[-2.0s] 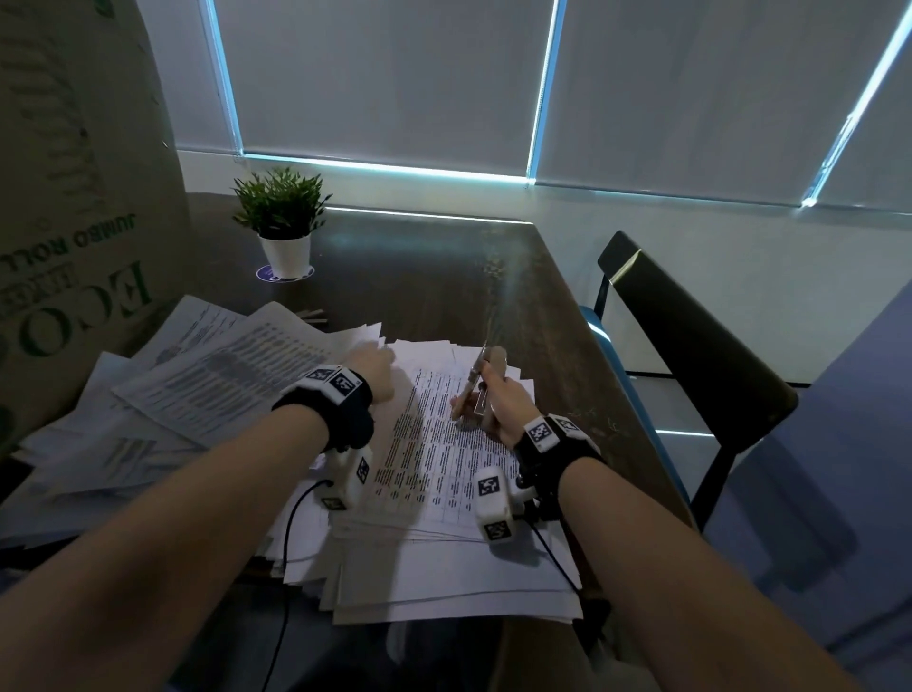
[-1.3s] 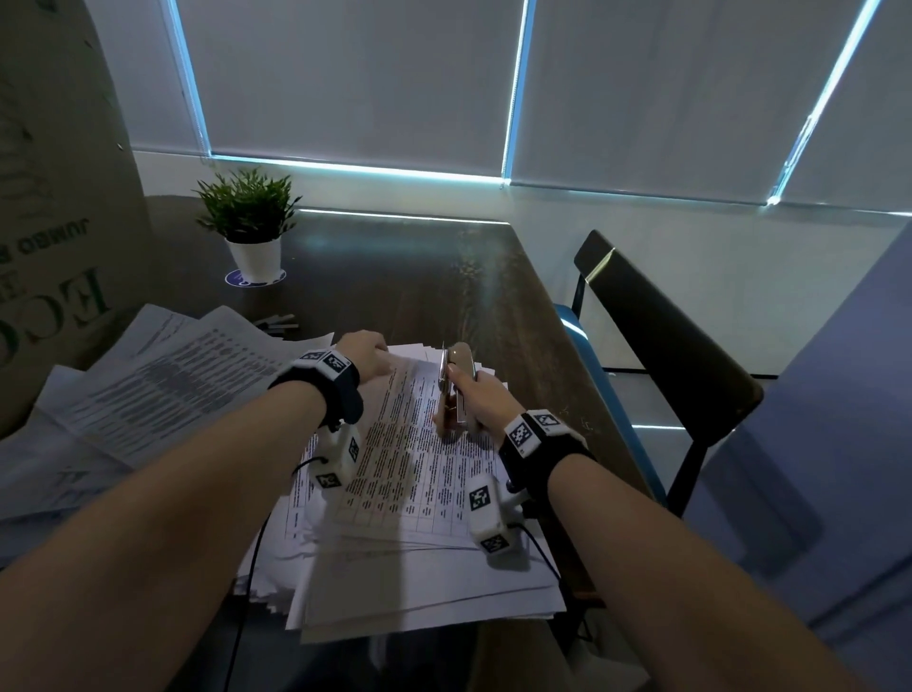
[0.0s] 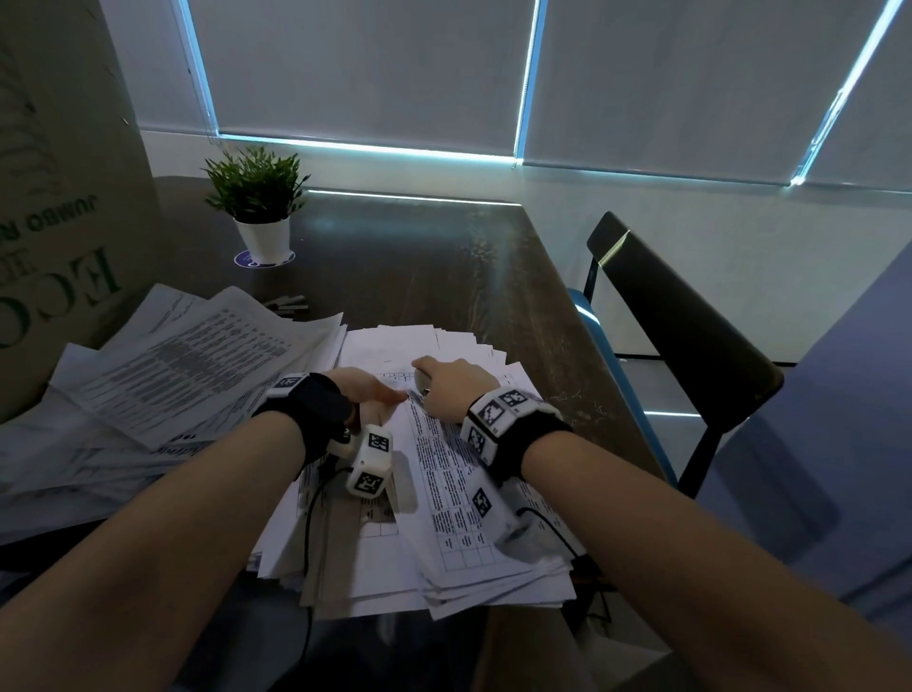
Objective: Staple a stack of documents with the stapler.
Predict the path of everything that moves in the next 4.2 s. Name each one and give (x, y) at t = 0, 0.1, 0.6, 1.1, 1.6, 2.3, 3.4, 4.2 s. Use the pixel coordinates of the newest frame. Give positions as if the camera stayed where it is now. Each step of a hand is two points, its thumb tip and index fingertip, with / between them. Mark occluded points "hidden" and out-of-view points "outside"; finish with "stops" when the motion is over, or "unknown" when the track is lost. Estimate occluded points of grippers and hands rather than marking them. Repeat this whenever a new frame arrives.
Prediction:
metal stapler: (422, 385) (423, 386) (452, 414) (513, 385) (595, 367) (583, 346) (436, 362) (480, 371)
set of printed sheets: (463, 478) (462, 479) (467, 477) (477, 466) (481, 446) (497, 360) (177, 377) (177, 377)
set of printed sheets: hidden hidden hidden hidden hidden (456, 516) (456, 516) (427, 455)
left hand: (415, 402)/(388, 408) (419, 404)/(388, 409) (416, 403)/(393, 403) (401, 407)/(397, 401) (424, 395)/(382, 396) (443, 361)/(446, 353) (353, 397)/(371, 377) (379, 366)/(360, 341)
right hand: (419, 387)/(415, 361) (417, 387)/(413, 359) (437, 391)/(412, 392) (513, 369)/(489, 360) (604, 370)/(615, 365) (557, 342)/(549, 343) (421, 354)/(418, 362) (468, 355)/(462, 365)

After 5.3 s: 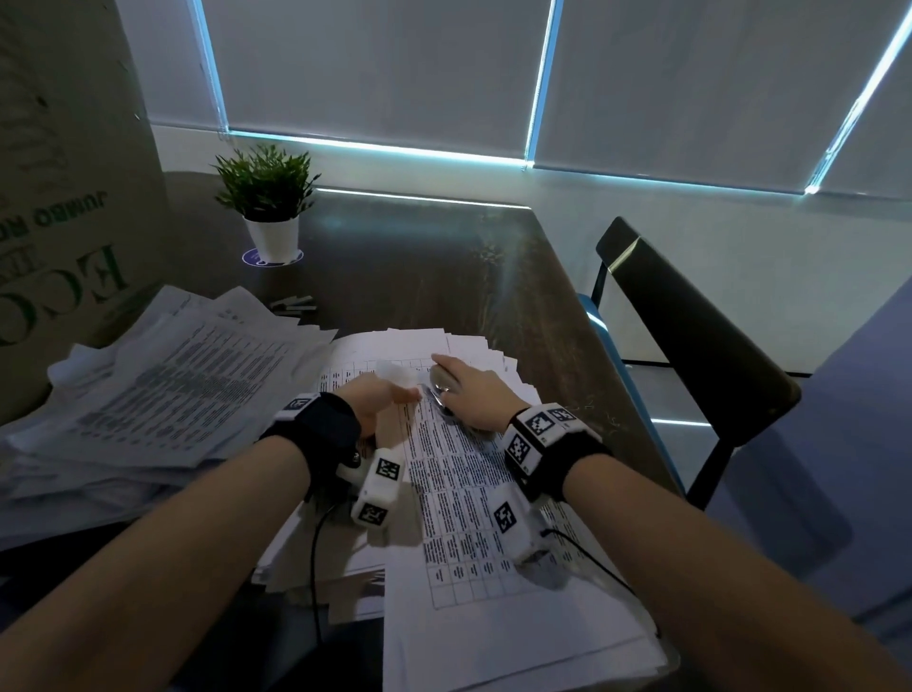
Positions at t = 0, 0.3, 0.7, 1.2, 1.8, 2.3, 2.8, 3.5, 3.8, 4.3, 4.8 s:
metal stapler: (443, 392) (434, 389) (424, 392) (440, 396) (460, 401) (469, 396) (522, 375) (607, 340) (568, 367) (558, 312) (550, 324)
set of printed sheets: (477, 514) (476, 511) (479, 512) (474, 511) (486, 507) (485, 505) (494, 489) (457, 328) (462, 290) (517, 293) (519, 299)
set of printed sheets: hidden hidden hidden hidden hidden hidden hidden (400, 458) (400, 458) (400, 458) (416, 441)
left hand: (416, 400)/(411, 398) (415, 398)/(406, 398) (410, 399)/(410, 400) (406, 397)/(409, 398) (415, 398)/(406, 398) (416, 400)/(399, 397) (419, 409)/(406, 391) (374, 288)/(380, 279) (389, 246)/(390, 243) (443, 371)/(417, 347) (408, 346)/(397, 342)
right hand: (440, 383)/(434, 353) (429, 382)/(426, 353) (431, 385)/(417, 383) (428, 381)/(421, 379) (440, 380)/(423, 381) (460, 366)/(445, 365) (596, 388)/(574, 387) (587, 332)/(586, 344) (551, 359)/(545, 361) (542, 294)/(548, 315) (533, 313)/(543, 326)

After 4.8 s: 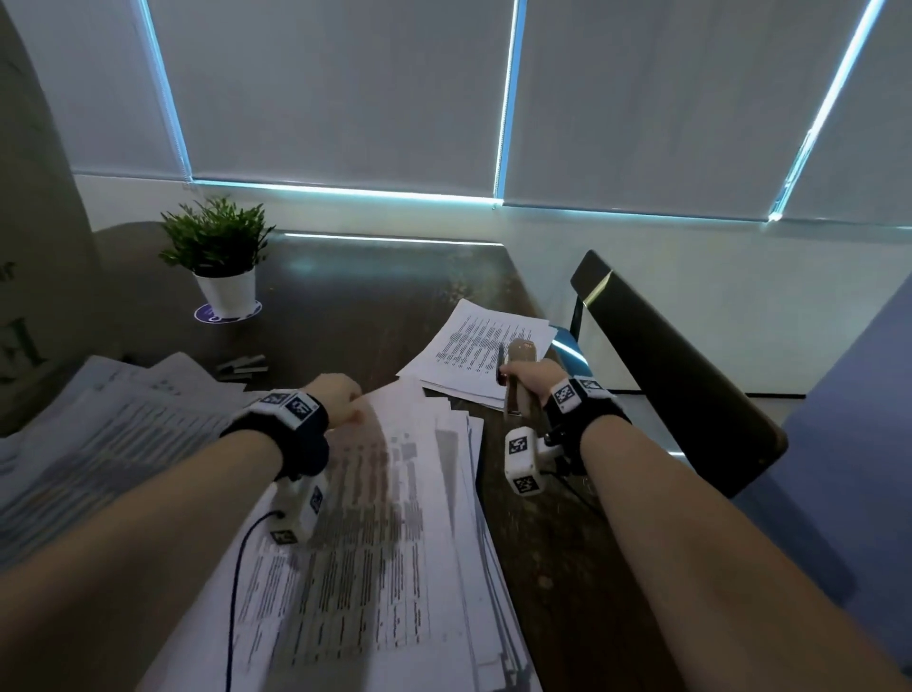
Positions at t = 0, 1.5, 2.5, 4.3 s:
metal stapler: (517, 378) (447, 468) (473, 449) hidden
set of printed sheets: (356, 542) (395, 602) (452, 598) (442, 602)
left hand: (361, 413)/(350, 408) (374, 437)/(369, 452) (411, 445)/(397, 447) (390, 464)/(374, 467)
right hand: (498, 367)/(510, 380) (433, 464)/(446, 472) (455, 416)/(459, 436) (396, 453)/(382, 450)

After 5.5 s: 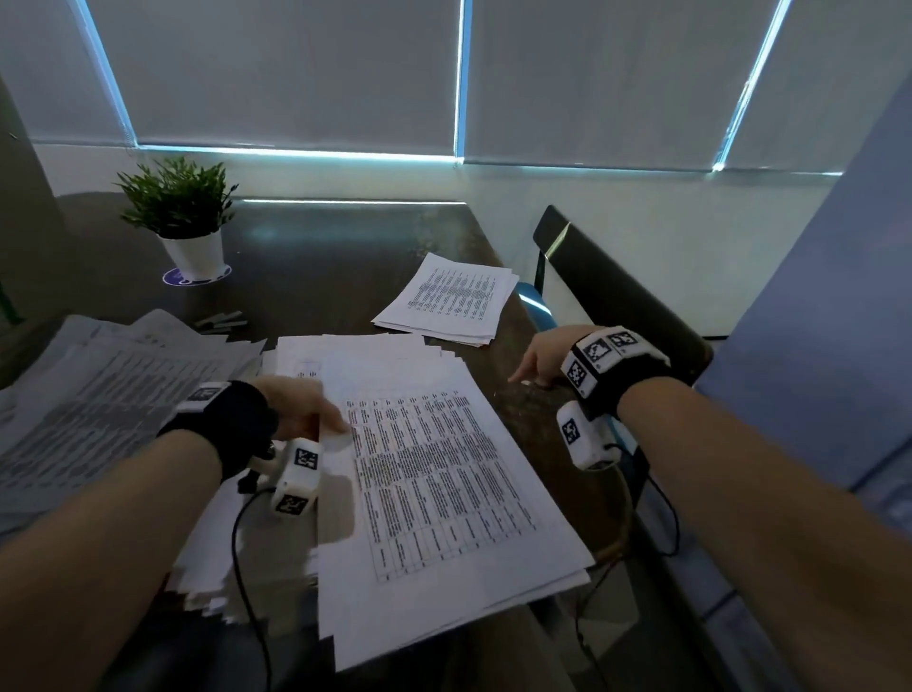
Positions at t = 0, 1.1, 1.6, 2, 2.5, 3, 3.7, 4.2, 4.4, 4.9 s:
metal stapler: hidden (498, 313) (488, 292) (472, 299) (408, 394) (383, 396) (400, 403) (424, 376) (486, 371) (516, 399)
set of printed sheets: (435, 482) (431, 254) (449, 272) (443, 302) stops
set of printed sheets: hidden (356, 453) (356, 453) (360, 442) (397, 490) (408, 497) (407, 491) (405, 471) (400, 463) (400, 463)
left hand: (348, 428)/(344, 427) (336, 252)/(340, 269) (311, 369)/(286, 346) (310, 326)/(307, 332) (328, 382)/(341, 381) (351, 390)/(347, 382) (355, 396)/(341, 371) (343, 384)/(334, 360) (339, 379)/(326, 343) (435, 506)/(444, 441)
right hand: (539, 377)/(513, 378) (482, 301)/(484, 320) (472, 271)/(480, 287) (456, 285)/(459, 299) (400, 397)/(402, 378) (382, 392)/(382, 389) (384, 385)/(363, 392) (412, 355)/(395, 357) (476, 353)/(466, 355) (519, 392)/(509, 369)

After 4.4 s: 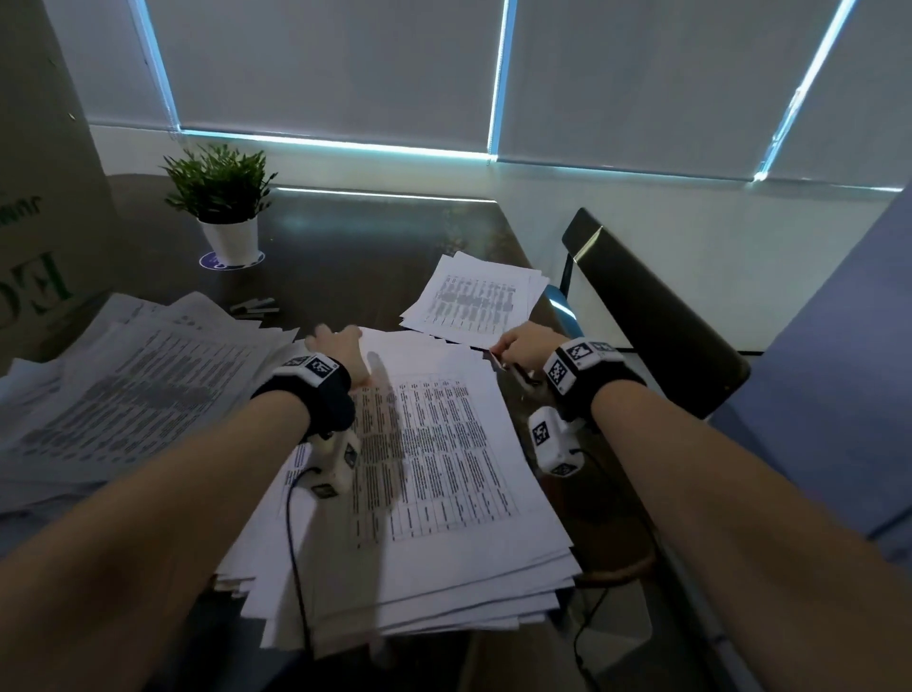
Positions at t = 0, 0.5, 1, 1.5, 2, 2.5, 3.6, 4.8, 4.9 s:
metal stapler: (516, 374) (544, 404) (543, 382) (536, 372) (556, 318) (520, 339) (501, 314) (502, 338) (496, 355)
set of printed sheets: (420, 459) (420, 459) (425, 459) (427, 460) (442, 240) (441, 308) (490, 258) stops
set of printed sheets: hidden hidden hidden hidden (431, 466) (431, 466) (431, 466) (428, 402) (431, 403)
left hand: (368, 372)/(357, 335) (462, 507)/(471, 442) (443, 611)/(480, 459) (446, 502)/(457, 486) (391, 218)/(418, 186) (398, 345)/(447, 307) (375, 393)/(337, 386) (368, 340)/(354, 329) (365, 332)/(367, 334)
right hand: (507, 355)/(496, 356) (549, 398)/(539, 373) (555, 388)/(550, 371) (544, 389)/(553, 380) (543, 290)/(519, 306) (504, 311)/(498, 328) (486, 307)/(493, 321) (484, 321)/(484, 347) (478, 347)/(481, 363)

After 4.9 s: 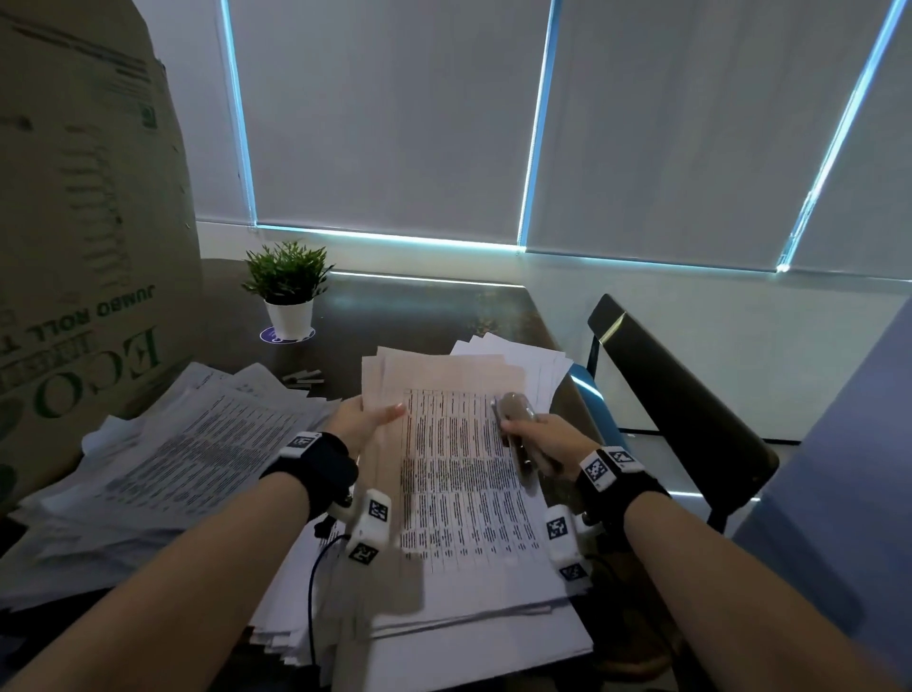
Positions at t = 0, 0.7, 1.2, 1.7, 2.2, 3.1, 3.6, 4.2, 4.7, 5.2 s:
metal stapler: (519, 432) (568, 412) (590, 404) (568, 405) (524, 419) (526, 372) (459, 422) (423, 424) (412, 427) (439, 437)
set of printed sheets: (456, 475) (504, 444) (526, 444) (493, 453) (428, 385) (496, 368) stops
set of printed sheets: hidden (448, 560) (452, 519) stops
left hand: (401, 406)/(402, 408) (392, 436)/(397, 428) (400, 424)/(375, 401) (462, 435)/(459, 425) (389, 353)/(387, 348) (409, 458)/(382, 423) (417, 481)/(398, 434) (425, 494)/(396, 426) stops
right hand: (501, 424)/(504, 440) (552, 397)/(557, 407) (577, 392)/(582, 406) (552, 394)/(554, 404) (506, 400)/(501, 415) (533, 354)/(518, 380) (446, 423)/(454, 415) (425, 435)/(425, 435) (421, 427)/(410, 429) (430, 419)/(416, 419)

